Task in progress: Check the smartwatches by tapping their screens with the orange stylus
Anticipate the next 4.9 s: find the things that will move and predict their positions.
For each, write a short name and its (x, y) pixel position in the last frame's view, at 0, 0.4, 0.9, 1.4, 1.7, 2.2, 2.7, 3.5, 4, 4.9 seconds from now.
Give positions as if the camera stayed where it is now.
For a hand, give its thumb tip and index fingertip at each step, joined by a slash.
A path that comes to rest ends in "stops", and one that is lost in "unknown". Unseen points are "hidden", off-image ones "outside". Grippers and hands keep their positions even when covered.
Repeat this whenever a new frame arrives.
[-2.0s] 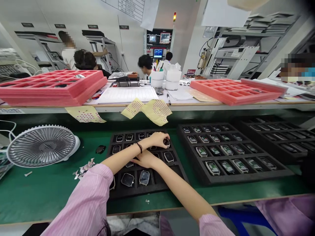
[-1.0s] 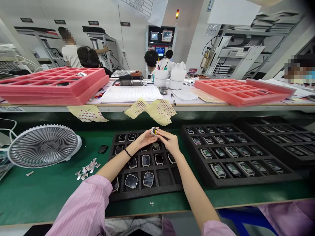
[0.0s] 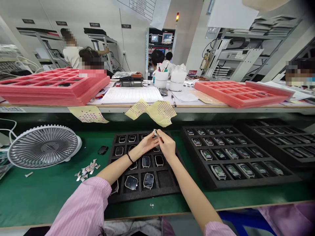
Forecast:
stack of silver smartwatches: (156, 133) (159, 132) (170, 144) (169, 142) (158, 145) (156, 143) (145, 149) (102, 159) (104, 179) (115, 180)
left hand: (155, 131)/(158, 132) (158, 129)/(161, 133) (172, 148)/(171, 143) (171, 144)/(170, 137) (157, 151)/(161, 147) (155, 148)/(158, 141) (143, 153)/(150, 145) (109, 164)/(109, 153) (107, 171)/(107, 172) (117, 185)/(117, 170)
right hand: (159, 136)/(155, 130) (162, 135)/(158, 130) (181, 130)/(181, 123) (179, 130)/(176, 126) (176, 130)/(172, 128) (173, 131)/(169, 130) (168, 133)/(164, 132) (110, 157)/(107, 148) (109, 178)/(95, 174) (115, 183)/(116, 164)

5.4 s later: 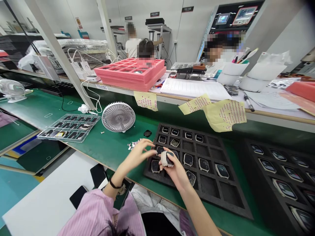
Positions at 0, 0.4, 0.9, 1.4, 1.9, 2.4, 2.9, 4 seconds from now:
stack of silver smartwatches: (167, 159) (170, 159) (171, 159) (172, 163) (170, 172) (164, 180) (168, 168) (175, 164)
left hand: (153, 153)/(155, 148) (141, 143)/(140, 144) (156, 155)/(159, 155) (160, 169)/(167, 170) (162, 182)/(162, 185) (160, 190)/(157, 174) (143, 144)/(142, 143) (168, 155)/(168, 155)
right hand: (167, 155)/(164, 148) (173, 153)/(166, 149) (175, 152)/(166, 149) (174, 156)/(164, 150) (170, 165)/(158, 160) (162, 175)/(155, 170) (167, 161)/(164, 150) (176, 164)/(185, 148)

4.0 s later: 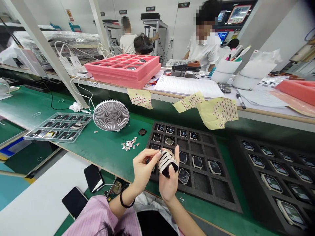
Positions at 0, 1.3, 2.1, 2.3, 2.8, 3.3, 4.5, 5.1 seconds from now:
stack of silver smartwatches: (168, 163) (172, 163) (169, 160) (168, 161) (164, 160) (159, 168) (149, 177) (148, 174)
left hand: (161, 154)/(161, 154) (161, 163)/(167, 158) (130, 146)/(132, 146) (132, 145)/(132, 146) (148, 155)/(151, 155) (155, 169)/(161, 172) (145, 181)/(145, 170) (139, 159)/(139, 155)
right hand: (169, 163)/(178, 147) (173, 163)/(182, 149) (172, 157)/(177, 144) (171, 156)/(173, 144) (167, 153)/(156, 147) (161, 158)/(155, 163) (147, 170)/(141, 169) (150, 165)/(144, 156)

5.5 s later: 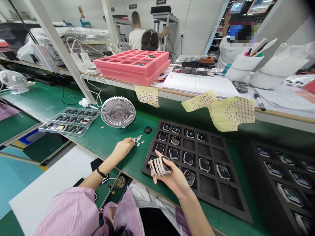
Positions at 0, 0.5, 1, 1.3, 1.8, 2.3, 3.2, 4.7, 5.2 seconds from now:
stack of silver smartwatches: (160, 167) (160, 172) (157, 177) (158, 175) (157, 176) (180, 145) (184, 146) (194, 142) (194, 143)
left hand: (134, 144)/(134, 146) (158, 169)/(161, 170) (156, 173)/(157, 174) (158, 172)/(152, 167) (159, 174)/(153, 167) (177, 148)/(188, 140) (187, 153)/(191, 139) (174, 156)/(183, 148) unknown
right hand: (163, 158)/(156, 151) (160, 160)/(152, 166) (158, 163)/(148, 168) (159, 164)/(149, 170) (159, 164)/(149, 166) (175, 143)/(186, 126) (182, 146)/(179, 142) (190, 139)/(189, 136) (190, 140)/(189, 136)

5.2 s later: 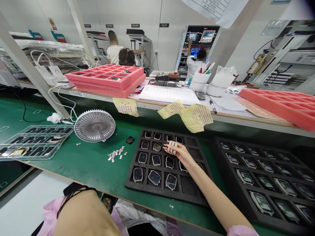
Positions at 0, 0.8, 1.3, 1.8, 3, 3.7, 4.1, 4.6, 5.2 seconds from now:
stack of silver smartwatches: (172, 147) (184, 141) (188, 146) (190, 148) (191, 141) hidden hidden hidden hidden
stack of silver smartwatches: hidden hidden hidden hidden hidden (157, 145) (158, 144) (146, 142) (143, 144)
right hand: (169, 146)/(168, 142) (180, 140)/(181, 136) (184, 144)/(185, 140) (186, 148)/(184, 143) (190, 137)/(189, 137) (175, 147)/(172, 144) (167, 156)/(163, 147) (166, 157)/(162, 149) (166, 158)/(161, 149)

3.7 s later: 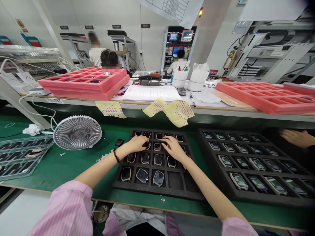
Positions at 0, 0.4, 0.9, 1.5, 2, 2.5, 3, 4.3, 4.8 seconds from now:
stack of silver smartwatches: (146, 144) (147, 144) (135, 143) (131, 145) (132, 158) (139, 152) (146, 159) (142, 166) (143, 166)
left hand: (146, 148)/(150, 144) (144, 148)/(150, 143) (133, 148)/(140, 141) (131, 151)/(137, 145) (128, 162)/(137, 154) (139, 158)/(144, 150) (144, 163)/(151, 149) (116, 159)/(115, 157) (116, 157)/(118, 159)
right hand: (163, 144)/(160, 141) (155, 153)/(152, 146) (155, 155)/(151, 148) (155, 156)/(150, 148) (153, 165)/(145, 158) (153, 160)/(147, 154) (154, 157)/(149, 149) (142, 159)/(137, 156) (145, 158)/(138, 155)

